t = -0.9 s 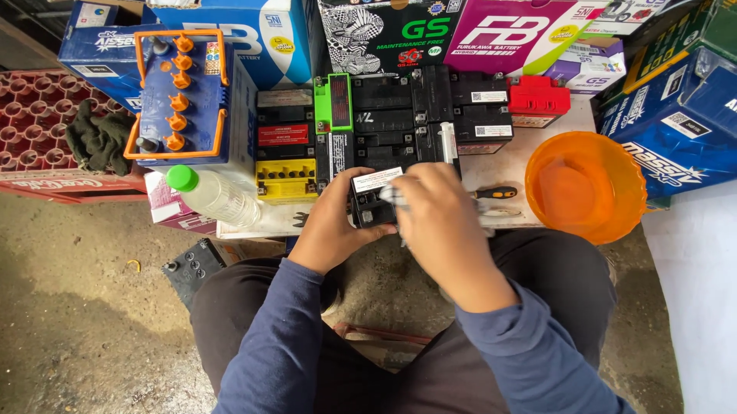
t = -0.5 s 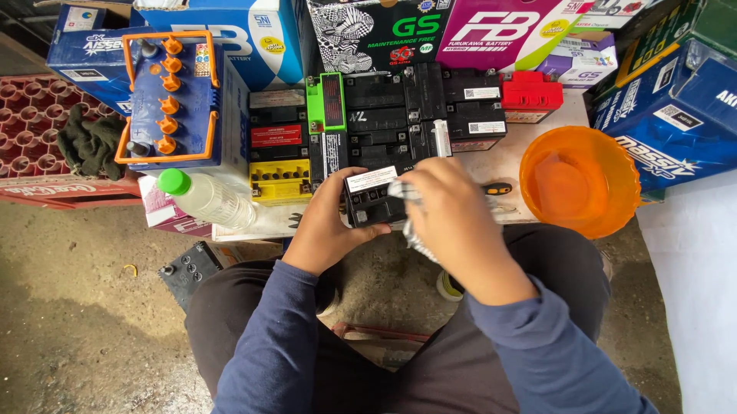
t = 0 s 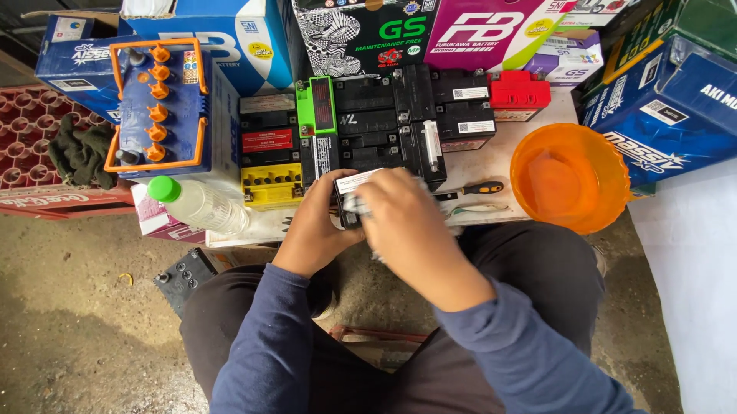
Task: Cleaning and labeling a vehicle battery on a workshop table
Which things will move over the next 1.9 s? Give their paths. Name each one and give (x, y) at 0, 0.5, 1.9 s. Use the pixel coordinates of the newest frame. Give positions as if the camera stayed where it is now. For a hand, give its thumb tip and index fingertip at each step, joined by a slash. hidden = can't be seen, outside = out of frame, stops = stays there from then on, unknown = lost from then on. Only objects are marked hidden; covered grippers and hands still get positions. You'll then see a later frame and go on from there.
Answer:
black and white checkered cloth: (360, 209) (374, 197) (458, 127)
right hand: (372, 207)/(358, 195) (357, 211)/(345, 197) (466, 92)/(470, 89)

